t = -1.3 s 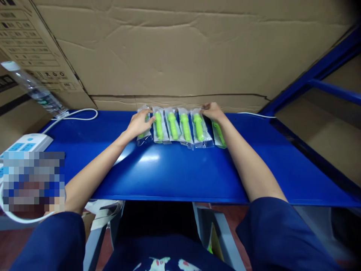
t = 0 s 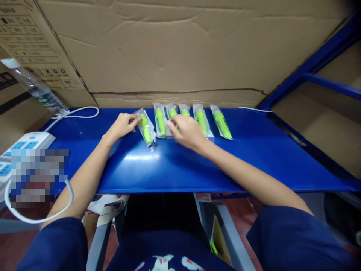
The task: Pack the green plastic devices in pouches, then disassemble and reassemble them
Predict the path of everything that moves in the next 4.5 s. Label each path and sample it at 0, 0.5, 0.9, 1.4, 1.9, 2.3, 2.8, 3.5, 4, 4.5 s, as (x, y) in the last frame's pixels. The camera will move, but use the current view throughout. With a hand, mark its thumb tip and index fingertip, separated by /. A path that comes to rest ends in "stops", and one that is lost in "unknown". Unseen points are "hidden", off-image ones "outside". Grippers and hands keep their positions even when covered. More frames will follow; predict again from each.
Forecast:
green plastic device 1: (146, 128) (143, 137) (150, 142) (158, 142) (163, 143) (158, 126) (130, 116) (131, 112) stops
green plastic device 2: (161, 120) (161, 120) (161, 120) (161, 120) (161, 120) (161, 120) (161, 120) (161, 120) (161, 130) (168, 134)
clear plastic pouch 1: (147, 129) (144, 139) (151, 144) (158, 142) (164, 143) (186, 137) (256, 130) (246, 130) stops
clear plastic pouch 2: (161, 121) (161, 121) (161, 121) (161, 121) (161, 121) (161, 121) (161, 121) (161, 121) (162, 132) (169, 136)
left hand: (141, 120)/(142, 122) (134, 125)/(133, 125) unknown
right hand: (169, 122)/(170, 124) (147, 148)/(152, 143) (153, 151)/(157, 149) (170, 148)/(168, 143) (184, 146)/(190, 138) (212, 137)/(222, 136) (270, 143)/(290, 131) (209, 131)/(212, 129) (162, 145)/(170, 137) (174, 153)/(178, 148)

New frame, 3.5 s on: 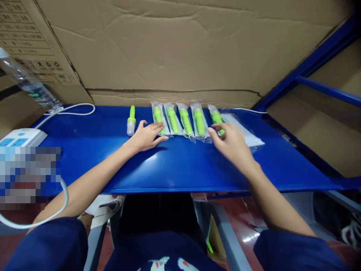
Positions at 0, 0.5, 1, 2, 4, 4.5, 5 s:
green plastic device 2: (159, 118) (160, 129) (167, 133) (175, 141) (149, 111) (130, 107) (148, 115)
green plastic device 3: (173, 119) (173, 119) (173, 119) (173, 119) (173, 119) (170, 115) (168, 132)
clear plastic pouch 2: (159, 118) (160, 130) (168, 135) (176, 144) (236, 130) stops
clear plastic pouch 3: (173, 119) (173, 119) (173, 119) (173, 119) (173, 119) (169, 115) (168, 132)
left hand: (166, 135)/(166, 129) (154, 115)/(151, 109) (150, 119)/(153, 115) (148, 139)/(150, 133) (148, 121)/(143, 116) (151, 121)/(143, 119) (154, 123)/(150, 121)
right hand: (208, 130)/(210, 129) (160, 144)/(169, 136) (172, 152)/(176, 147) (196, 156)/(202, 151) unknown

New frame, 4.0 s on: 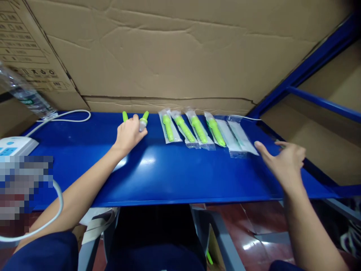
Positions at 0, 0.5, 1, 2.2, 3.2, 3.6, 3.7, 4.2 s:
green plastic device 2: (143, 121) (126, 118) (139, 126) stops
green plastic device 3: (168, 126) (167, 123) (164, 141) (171, 134) (157, 125) (154, 131) (157, 131) (148, 129)
clear plastic pouch 3: (169, 126) (167, 124) (165, 141) (168, 133) (242, 134) stops
left hand: (144, 129)/(139, 123) (147, 129)/(139, 126) (150, 130)/(147, 128) (148, 133)/(147, 131) (140, 104)/(144, 109) (158, 105)/(158, 108) (158, 109)/(153, 108) (167, 122)/(165, 116)

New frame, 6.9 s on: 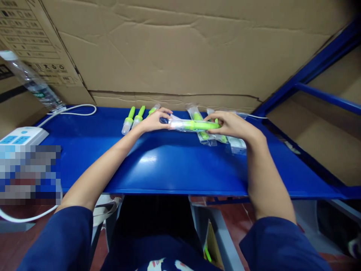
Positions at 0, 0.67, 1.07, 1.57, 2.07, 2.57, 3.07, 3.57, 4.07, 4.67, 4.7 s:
green plastic device 4: (193, 125) (171, 103) (168, 118) (168, 121) (164, 119) stops
green plastic device 6: (219, 131) (219, 131) (219, 131) (219, 131) (216, 128) (212, 118) (181, 129) (175, 133) (181, 129) (185, 124) (185, 124)
clear plastic pouch 4: (195, 126) (258, 106) (240, 128) (232, 125) (230, 126) (230, 126) (230, 126) (230, 126) (230, 126) hidden hidden
clear plastic pouch 6: (219, 131) (219, 131) (219, 131) (219, 131) (216, 129) (212, 122) (181, 133) (177, 136) (180, 132) (185, 125) (185, 124)
left hand: (172, 128)/(172, 123) (156, 103)/(154, 108) (164, 116)/(158, 118) (167, 126)/(163, 125) (163, 128)/(163, 124) (166, 126)/(164, 120) (169, 124)/(162, 119) (165, 122)/(167, 121) (162, 109)/(165, 116) (157, 114)/(158, 115) (156, 113)/(157, 112)
right hand: (206, 132)/(204, 124) (254, 111)/(260, 112) (240, 121)/(244, 121) (225, 123)/(229, 120) (211, 119)/(220, 124) (206, 114)/(214, 119) (187, 132)/(192, 131) (183, 138)/(185, 133) (185, 132)/(188, 129) (191, 128)/(191, 124) (191, 128)/(191, 124)

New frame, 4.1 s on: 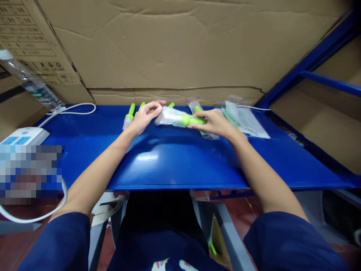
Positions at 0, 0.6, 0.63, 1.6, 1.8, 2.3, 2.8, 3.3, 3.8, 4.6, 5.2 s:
green plastic device 5: (199, 114) (199, 114) (199, 114) (199, 114) (199, 114) (199, 114) (199, 114) (206, 115) (189, 121) (170, 93) (175, 105)
green plastic device 6: (185, 119) (188, 116) (188, 115) (181, 107) (169, 89) (177, 108) (179, 118) (173, 112) stops
clear plastic pouch 5: (202, 122) (202, 122) (202, 122) (202, 122) (202, 122) (202, 122) (202, 122) (209, 118) (194, 122) (253, 100) (238, 116)
clear plastic pouch 6: (185, 119) (188, 116) (188, 115) (191, 107) (235, 86) (238, 115) (235, 117) (238, 113) (238, 113) (238, 113) hidden
clear plastic cap: hidden hidden hidden hidden hidden hidden hidden (190, 104) (173, 119) (152, 98) (161, 105)
left hand: (162, 103)/(165, 111) (157, 110)/(158, 110) (156, 109)/(157, 107) (164, 108)/(158, 105) (149, 94)/(145, 101) (170, 109)/(158, 113) (174, 131)/(176, 125) (171, 118)/(171, 114) (167, 121)/(168, 117) (150, 92)/(147, 99) (158, 98)/(154, 106)
right hand: (187, 126)/(190, 124) (192, 122)/(192, 119) (192, 122)/(193, 118) (200, 111)/(203, 108) (241, 92)/(247, 87) (237, 110)/(254, 108) (231, 99)/(235, 100) (202, 118)/(203, 113) (195, 126)/(190, 120) (247, 108)/(257, 106) (238, 100)/(239, 96)

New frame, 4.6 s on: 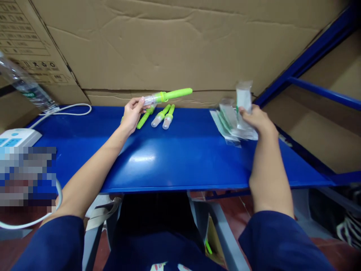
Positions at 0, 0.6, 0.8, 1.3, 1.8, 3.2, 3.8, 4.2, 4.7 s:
green plastic device 1: (125, 118) (125, 118) (125, 118) (125, 118) (125, 118) (152, 132) stops
green plastic device 2: (136, 117) (136, 117) (136, 117) (136, 117) (136, 117) (163, 129) stops
green plastic device 3: (146, 117) (146, 117) (146, 117) (146, 117) (146, 117) (170, 127) stops
green plastic device 4: (161, 116) (161, 116) (161, 116) (161, 116) (161, 116) (178, 123) stops
green plastic device 5: (166, 96) (171, 108) (175, 111) (174, 116) (171, 115) (171, 114) (160, 94) (183, 66) (200, 55)
green plastic device 6: (169, 117) (169, 117) (169, 117) (169, 117) (169, 117) (186, 126) stops
clear plastic pouch 5: (244, 104) (231, 118) stops
clear plastic cap: (149, 100) (157, 107) (161, 110) (156, 117) (152, 119) (156, 123) (142, 111) (148, 104) (148, 105)
left hand: (146, 95)/(143, 101) (154, 101)/(151, 108) (156, 104)/(155, 109) (161, 121)/(159, 112) (158, 119)/(154, 122) (167, 126)/(160, 123) (146, 97)/(146, 114) (150, 94)/(152, 104) (152, 106)/(146, 104)
right hand: (239, 111)/(248, 109) (231, 104)/(231, 100) (199, 101)/(194, 112) (187, 107)/(191, 120) (183, 117)/(182, 114) (185, 105)/(185, 111) (168, 75)/(171, 82) (185, 58)/(178, 68) (197, 52)/(187, 62)

